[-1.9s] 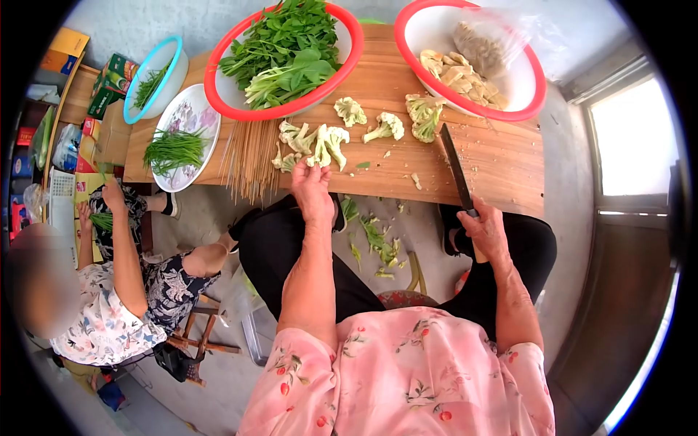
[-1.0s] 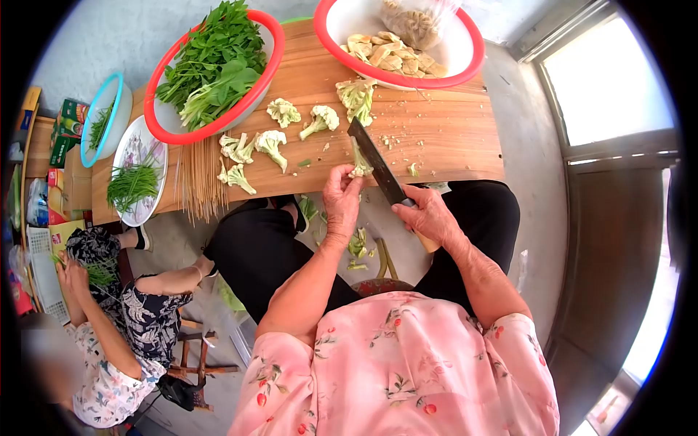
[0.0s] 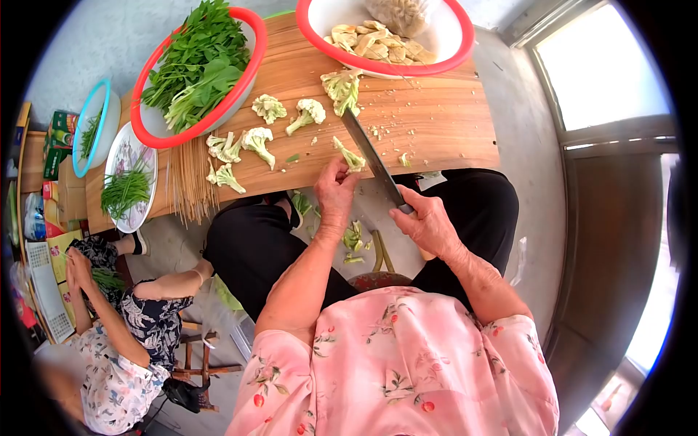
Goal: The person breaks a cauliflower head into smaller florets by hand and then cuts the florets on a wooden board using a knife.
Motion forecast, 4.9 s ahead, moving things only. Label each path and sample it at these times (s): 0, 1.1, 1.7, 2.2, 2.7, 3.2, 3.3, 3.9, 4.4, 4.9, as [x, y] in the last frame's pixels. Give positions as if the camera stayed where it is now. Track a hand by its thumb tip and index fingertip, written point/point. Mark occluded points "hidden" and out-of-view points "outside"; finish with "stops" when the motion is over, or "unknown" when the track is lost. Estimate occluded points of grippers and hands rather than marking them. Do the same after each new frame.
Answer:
cleaver with wooden handle: [374, 162] [367, 165] [366, 162] [364, 160] [366, 164] [363, 166] [363, 166] [360, 164] [357, 160] [353, 156]
left hand: [357, 177]/[347, 158] [358, 166]/[347, 145] [357, 168]/[352, 149] [356, 168]/[351, 148] [357, 169]/[349, 152] [356, 172]/[340, 145] stops
right hand: [395, 212]/[392, 185] [387, 207]/[382, 183] [386, 204]/[380, 182] [385, 202]/[380, 184] [389, 204]/[384, 184] [389, 207]/[385, 190] [389, 208]/[385, 192] [384, 204]/[380, 187] [384, 198]/[387, 192] [378, 192]/[384, 186]

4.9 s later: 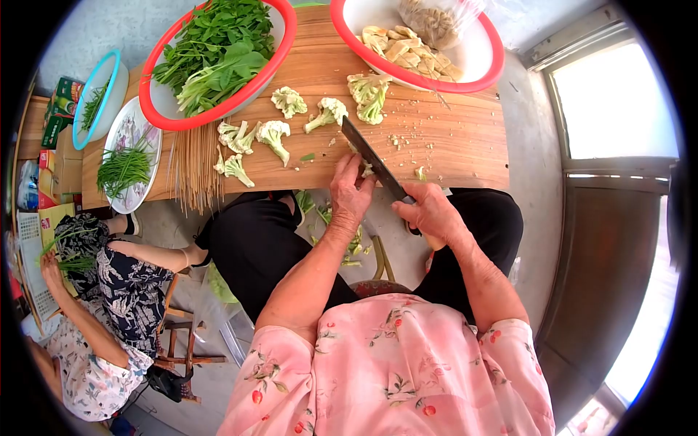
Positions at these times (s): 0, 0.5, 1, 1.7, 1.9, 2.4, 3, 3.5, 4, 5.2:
cleaver with wooden handle: [375, 165] [366, 161] [357, 167] [393, 158] [407, 153] [408, 152] [404, 161] [436, 162] [443, 160] [399, 183]
slender cauliflower floret: [363, 165] [362, 161] [344, 162] [325, 146] [350, 142] [296, 128] [243, 135] stops
white cauliflower floret with long stem: [274, 136] [274, 136] [274, 136] [274, 136] [274, 136] [274, 136] [274, 136] [274, 136] [274, 136] [313, 149]
left hand: [371, 177]/[360, 155] [360, 176]/[353, 157] [355, 162]/[353, 154] [339, 157]/[333, 146] [353, 154]/[352, 140] [307, 145]/[301, 148] [397, 197]/[381, 149] [349, 159]/[311, 139] [368, 156]/[338, 130] [323, 162]/[295, 151]
right hand: [397, 205]/[402, 199] [386, 199]/[391, 192] [380, 208]/[388, 199] [408, 204]/[413, 189] [422, 202]/[426, 185] [421, 203]/[424, 179] [415, 201]/[407, 198] [445, 195]/[442, 197] [450, 192]/[448, 195] [416, 222]/[411, 219]

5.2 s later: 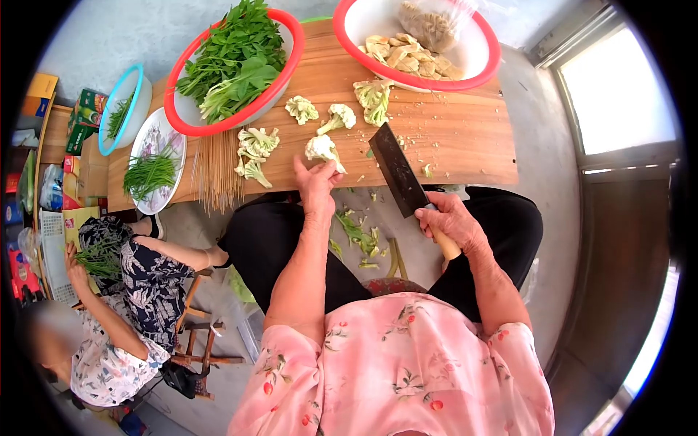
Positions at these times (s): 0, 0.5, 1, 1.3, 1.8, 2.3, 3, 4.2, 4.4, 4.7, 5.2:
cleaver with wooden handle: [401, 177] [387, 186] [394, 181] [394, 182] [396, 179] [397, 176] [401, 171] [399, 173] stops
white cauliflower floret with long stem: [323, 150] [333, 161] [330, 157] [328, 159] [317, 155] [322, 147] [327, 153] [321, 148] [322, 148] [323, 151] [325, 153]
left hand: [332, 162]/[307, 153] [339, 172]/[316, 153] [341, 178]/[337, 165] [336, 178]/[337, 171] [326, 176]/[326, 170] [331, 163]/[329, 163] [385, 204]/[391, 198] [334, 168]/[334, 168] [333, 169]/[336, 169] [334, 178]/[336, 176] [347, 199]/[343, 195]
right hand: [418, 213]/[414, 211] [406, 225]/[402, 213] [411, 222]/[407, 207] [411, 223]/[407, 209] [412, 220]/[409, 208] [412, 217]/[410, 207] [413, 212]/[410, 200] [411, 214]/[408, 201] [411, 214]/[407, 199] [410, 212]/[407, 200] [406, 210]/[408, 203]

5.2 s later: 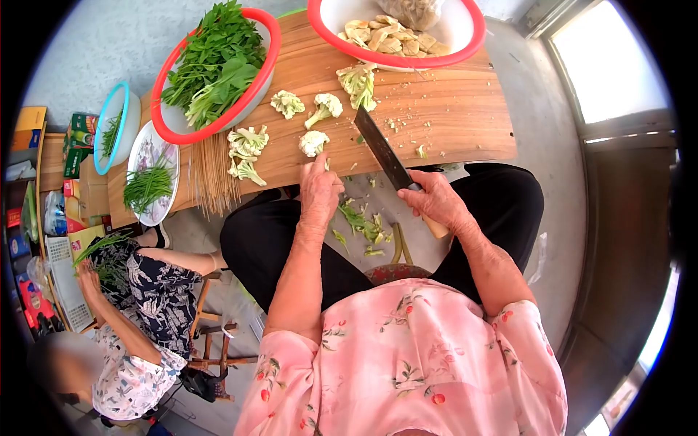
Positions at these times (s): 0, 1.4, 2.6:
cleaver with wooden handle: [385, 155] [401, 124] [414, 112]
left hand: [341, 188]/[337, 185] [333, 150]/[308, 130] [336, 141]/[303, 126]
right hand: [401, 195]/[403, 187] [415, 172]/[414, 154] [540, 208]/[557, 194]

